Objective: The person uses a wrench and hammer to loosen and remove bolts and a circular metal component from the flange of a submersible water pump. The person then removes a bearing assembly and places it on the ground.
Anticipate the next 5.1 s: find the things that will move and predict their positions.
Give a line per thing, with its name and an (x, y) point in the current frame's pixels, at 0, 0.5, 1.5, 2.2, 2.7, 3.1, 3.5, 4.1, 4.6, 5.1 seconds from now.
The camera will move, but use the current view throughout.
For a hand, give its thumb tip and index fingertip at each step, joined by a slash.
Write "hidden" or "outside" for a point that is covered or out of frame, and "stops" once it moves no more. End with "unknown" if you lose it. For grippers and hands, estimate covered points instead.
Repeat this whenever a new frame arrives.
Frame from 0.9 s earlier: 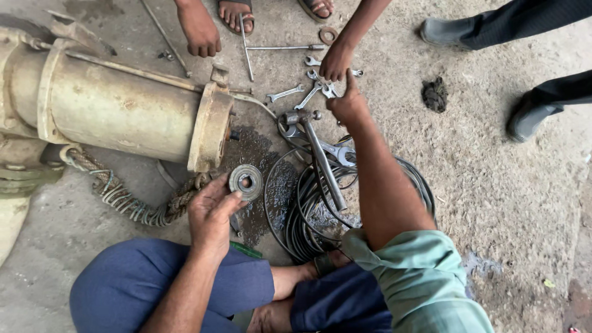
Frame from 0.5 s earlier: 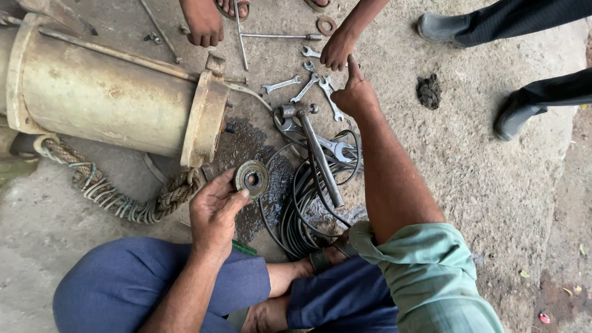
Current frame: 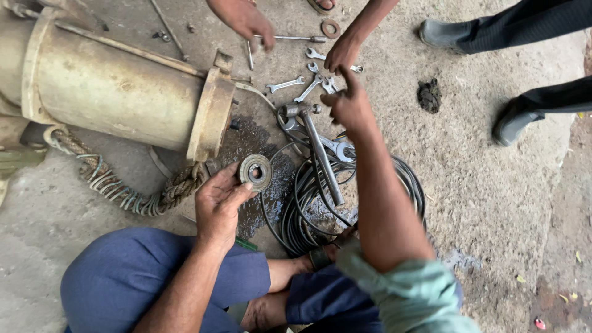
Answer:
round metal bearing assembly: (255, 172) (273, 181) (361, 188) (363, 181) (355, 186) (353, 171) (316, 186) (297, 187) (300, 179) (303, 179)
left hand: (248, 184)/(244, 162) (267, 194)/(265, 168) (387, 253)/(378, 187) (367, 262)/(365, 209) (351, 239)/(352, 180) (331, 237)/(324, 194) (257, 215)/(250, 195) (251, 208)/(253, 195) (248, 202)/(251, 193) (287, 207)/(273, 177)
right hand: (323, 101)/(342, 69) (264, 212)/(286, 154) (396, 200)/(355, 168) (395, 195)/(346, 163) (392, 195)/(342, 174) (384, 182)/(337, 162) (327, 166)/(317, 170) (320, 170)/(296, 176) (341, 176)/(303, 159) (346, 180)/(307, 159)

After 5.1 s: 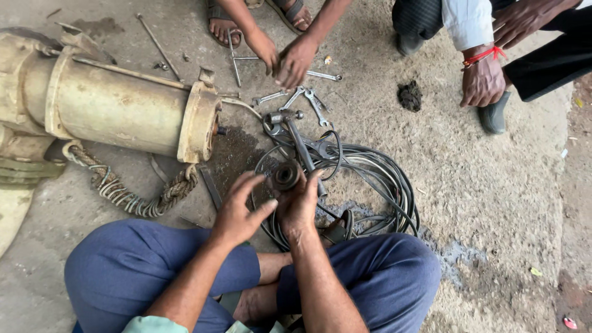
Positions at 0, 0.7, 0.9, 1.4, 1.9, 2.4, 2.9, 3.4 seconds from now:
round metal bearing assembly: (287, 176) (268, 181) (259, 184) (256, 194) (242, 185) (183, 173) (17, 188) (44, 277)
left hand: (272, 201)/(259, 176) (267, 202)/(260, 178) (261, 206)/(254, 183) (259, 210)/(252, 192) (248, 195)/(240, 184) (183, 179)/(194, 165) (38, 189)/(28, 174) (52, 279)/(34, 263)
right hand: (324, 173)/(290, 158) (295, 172)/(268, 166) (282, 176)/(266, 167) (273, 177)/(260, 169) (275, 172)/(254, 168) (286, 167)/(263, 170) (286, 165)/(269, 168) (280, 171)/(273, 175)

